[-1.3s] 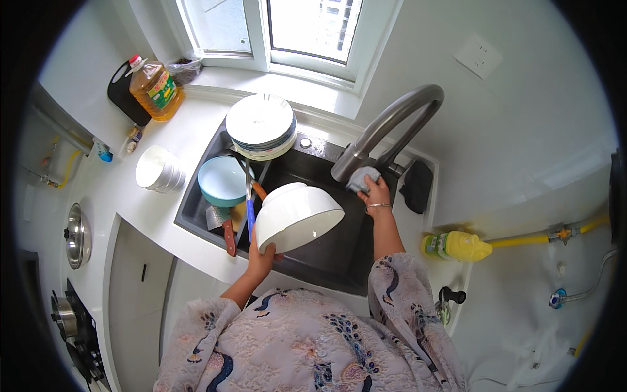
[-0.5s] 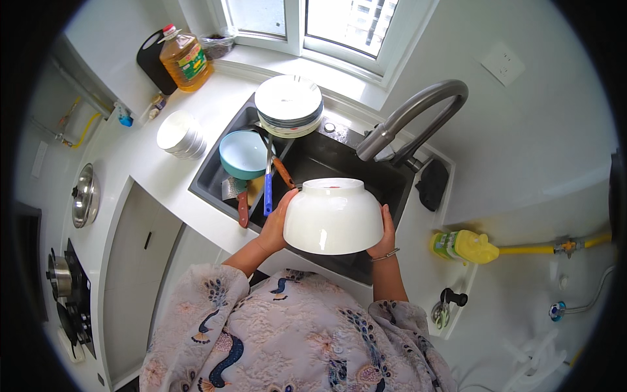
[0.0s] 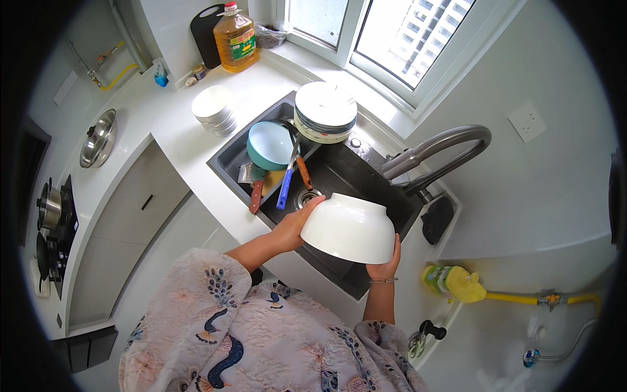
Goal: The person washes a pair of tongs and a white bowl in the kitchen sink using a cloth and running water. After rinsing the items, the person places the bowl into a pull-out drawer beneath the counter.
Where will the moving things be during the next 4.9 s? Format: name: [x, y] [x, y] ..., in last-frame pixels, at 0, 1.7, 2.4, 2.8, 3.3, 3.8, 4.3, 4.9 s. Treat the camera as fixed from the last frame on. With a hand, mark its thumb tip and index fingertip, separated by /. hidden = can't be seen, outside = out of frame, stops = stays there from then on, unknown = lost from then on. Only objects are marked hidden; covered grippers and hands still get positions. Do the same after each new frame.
large white bowl: [349, 228] [338, 220] [358, 205] [365, 210] [354, 221] [228, 206] [125, 241] [118, 230]
left hand: [317, 228]/[321, 196] [298, 223]/[305, 188] [306, 207]/[308, 183] [312, 219]/[318, 188] [306, 226]/[309, 203] [195, 232]/[189, 202] [122, 271]/[124, 261] [109, 251]/[116, 243]
right hand: [397, 237]/[384, 226] [402, 240]/[380, 220] [375, 228]/[383, 217] [388, 227]/[398, 216] [379, 232]/[385, 223] [262, 213]/[267, 199] [133, 233]/[137, 221] [126, 212]/[130, 219]

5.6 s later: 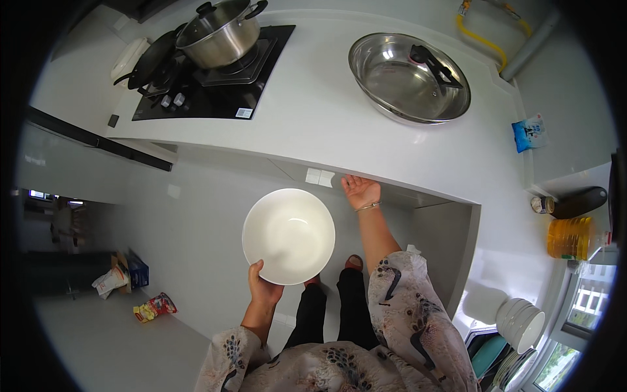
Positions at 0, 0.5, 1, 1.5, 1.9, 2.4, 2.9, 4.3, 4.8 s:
large white bowl: [288, 236] [253, 231] [236, 232] [236, 238] [239, 253] [249, 254] [294, 237] [323, 233] [380, 211]
pull-out drawer with wire dish rack: [361, 183] [359, 180] [357, 206] [355, 229] [364, 233] stops
left hand: [260, 262]/[271, 245] [230, 256]/[239, 241] [211, 258]/[223, 243] [206, 263]/[220, 245] [210, 279]/[224, 260] [217, 280]/[232, 262] [246, 246]/[270, 236] [288, 233]/[301, 232] [288, 220]/[297, 221]
right hand: [369, 173]/[359, 168] [370, 168]/[360, 165] [359, 233]/[343, 228] [348, 272]/[330, 271] [345, 278]/[329, 278] [367, 285]/[355, 280] [352, 253]/[319, 237] [357, 247]/[348, 248] [392, 238]/[385, 242]

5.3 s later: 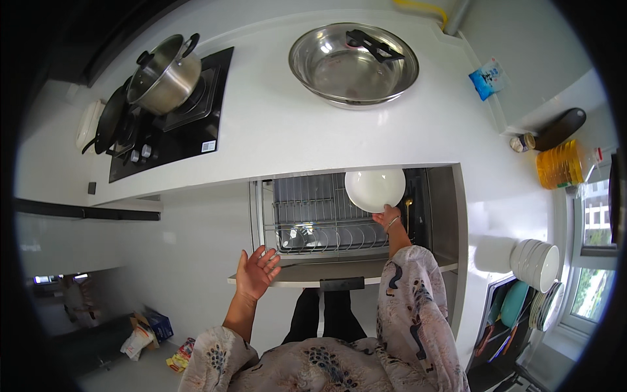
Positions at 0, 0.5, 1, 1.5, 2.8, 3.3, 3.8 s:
stack of small white bowls: [534, 265] [534, 265] [534, 265] [534, 265] [529, 255] [541, 311] [546, 375]
left hand: [244, 250]/[264, 247] [257, 236]/[276, 231] [390, 258]/[400, 247] [523, 262]/[511, 238] [541, 229]/[524, 237] [554, 293]/[548, 278] [548, 378]/[563, 348]
right hand: [384, 203]/[379, 205] [396, 222]/[399, 210] [495, 297]/[505, 289] [545, 270]/[533, 261] [527, 262]/[518, 256] [528, 318]/[535, 306] [534, 378]/[546, 377]

